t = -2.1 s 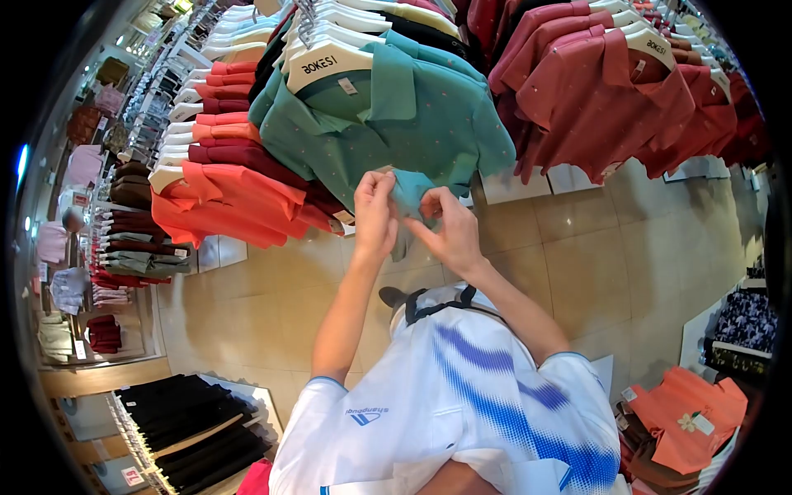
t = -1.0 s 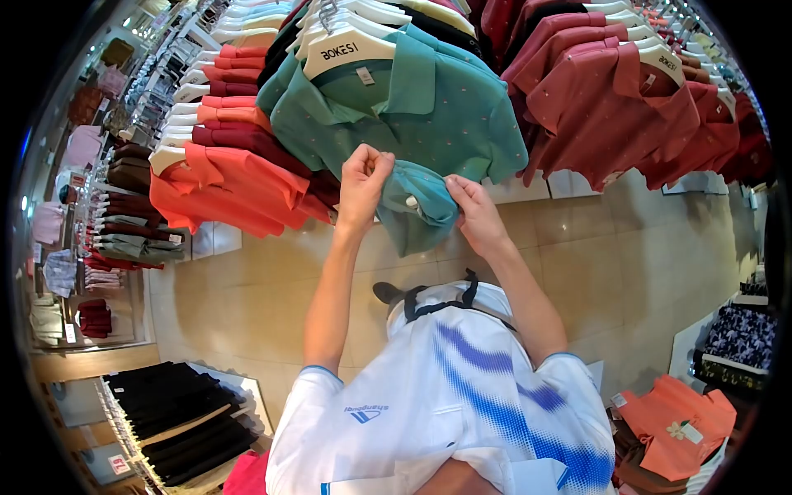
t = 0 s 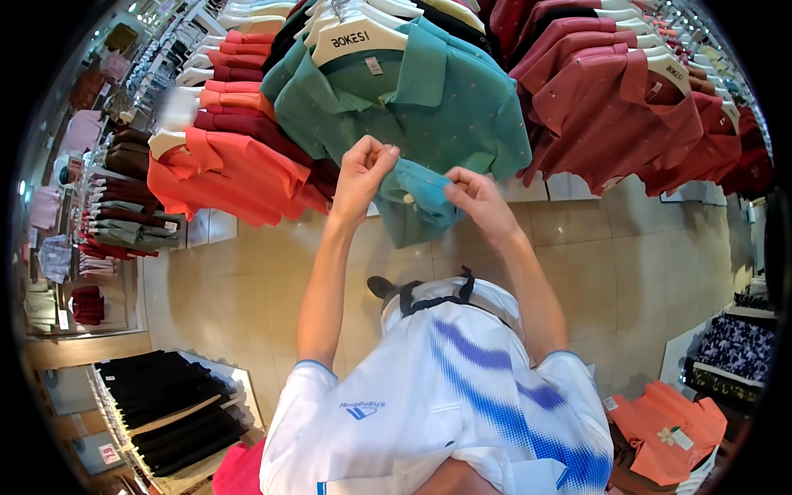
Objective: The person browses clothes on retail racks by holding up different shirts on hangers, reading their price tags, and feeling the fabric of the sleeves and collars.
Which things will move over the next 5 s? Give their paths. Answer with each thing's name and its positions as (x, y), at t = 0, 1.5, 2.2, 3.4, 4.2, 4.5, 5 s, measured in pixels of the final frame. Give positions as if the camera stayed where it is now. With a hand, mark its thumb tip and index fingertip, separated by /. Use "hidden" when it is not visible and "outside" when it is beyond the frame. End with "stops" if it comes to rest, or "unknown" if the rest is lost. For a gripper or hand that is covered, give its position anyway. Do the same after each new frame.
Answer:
teal polo shirt on a hanger: (406, 121) (404, 146) (398, 125) (361, 147) (355, 137) (354, 137) (366, 132)
left hand: (397, 150)/(384, 161) (351, 231)/(348, 238) (323, 139)/(322, 139) (305, 192)/(294, 186) (264, 168)/(262, 169) (263, 149)/(267, 154) (257, 148)/(261, 155)
right hand: (447, 180)/(443, 195) (503, 216)/(512, 218) (492, 215)/(493, 209) (310, 191)/(308, 181) (307, 159)/(311, 165) (292, 150)/(291, 161) (328, 173)/(327, 160)

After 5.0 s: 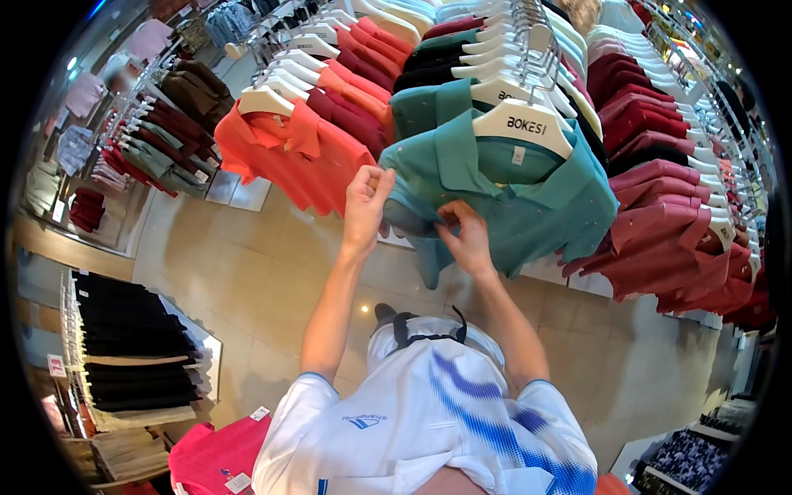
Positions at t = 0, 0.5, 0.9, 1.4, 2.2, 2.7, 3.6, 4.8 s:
teal polo shirt on a hanger: (497, 208) (488, 203) (495, 197) (527, 210) (529, 210) (527, 205) (520, 198) (517, 195)
left hand: (389, 172)/(388, 180) (375, 167)/(376, 175) (382, 178)/(380, 181) (556, 291)/(556, 274) (563, 286)/(565, 277) (546, 259)/(539, 254) (547, 252)/(553, 243) (564, 255)/(560, 249)
right hand: (439, 224)/(442, 211) (449, 249)/(446, 241) (599, 259)/(619, 242) (587, 275)/(591, 270) (580, 291)/(587, 272) (603, 282)/(607, 272) (585, 278)/(586, 276) (589, 272)/(596, 267)

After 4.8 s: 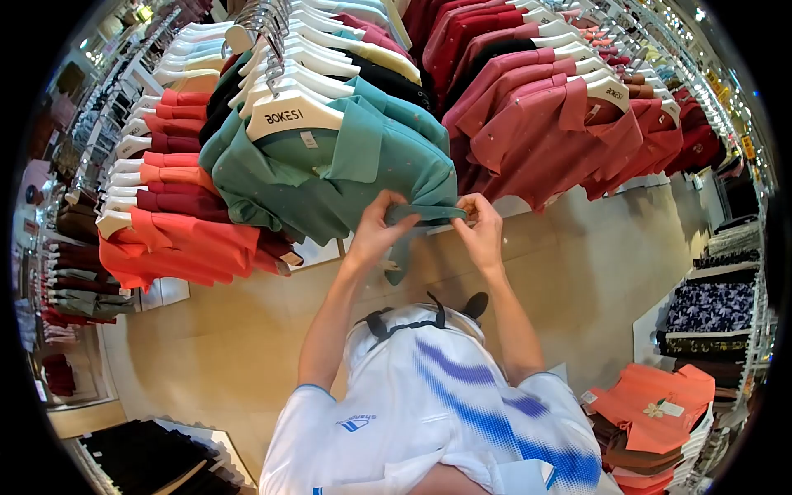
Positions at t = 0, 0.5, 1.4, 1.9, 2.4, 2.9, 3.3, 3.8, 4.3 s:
teal polo shirt on a hanger: (337, 183) (342, 183) (350, 185) (369, 187) stops
dusty pink polo shirt with a price tag: (557, 142) (557, 142) (557, 142) (557, 142) (530, 156) (614, 157) (634, 168) (628, 173) (648, 178)
left hand: (413, 214)/(407, 210) (364, 223)/(365, 209) (400, 232)/(393, 228) (430, 275)/(422, 276) (505, 297)/(496, 299) (559, 260)/(549, 256) (585, 239)/(572, 234) (570, 235)/(567, 232) (586, 227)/(584, 223)
right hand: (459, 214)/(463, 205) (470, 224)/(472, 210) (458, 233)/(462, 220) (548, 226)/(541, 225) (538, 207)/(536, 207) (575, 237)/(577, 226) (580, 253)/(580, 241) (587, 274)/(580, 258) (599, 256)/(591, 255)

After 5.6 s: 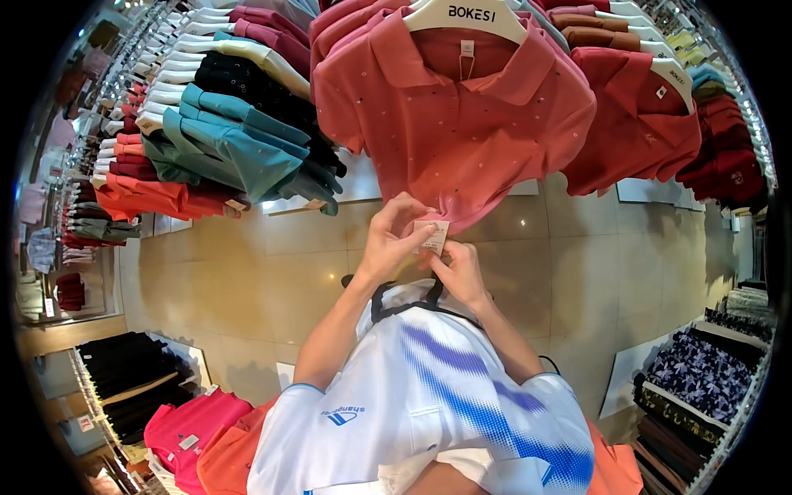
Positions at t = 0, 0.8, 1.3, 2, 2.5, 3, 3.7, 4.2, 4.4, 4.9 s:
left hand: (433, 228)/(424, 207) (427, 215)/(420, 201) (424, 206)/(416, 197) (420, 215)/(417, 210) (413, 209)/(413, 205) (411, 205)/(412, 206) (400, 202)/(406, 211) (390, 204)/(398, 202) (417, 249)/(409, 218) (418, 229)/(414, 216)
right hand: (426, 251)/(424, 249) (422, 253)/(419, 251) (420, 256)/(416, 254) (418, 260)/(414, 258) (449, 224)/(450, 205) (429, 233)/(423, 210) (437, 215)/(431, 207) (450, 204)/(447, 202) (475, 185)/(466, 193) (514, 171)/(491, 173)

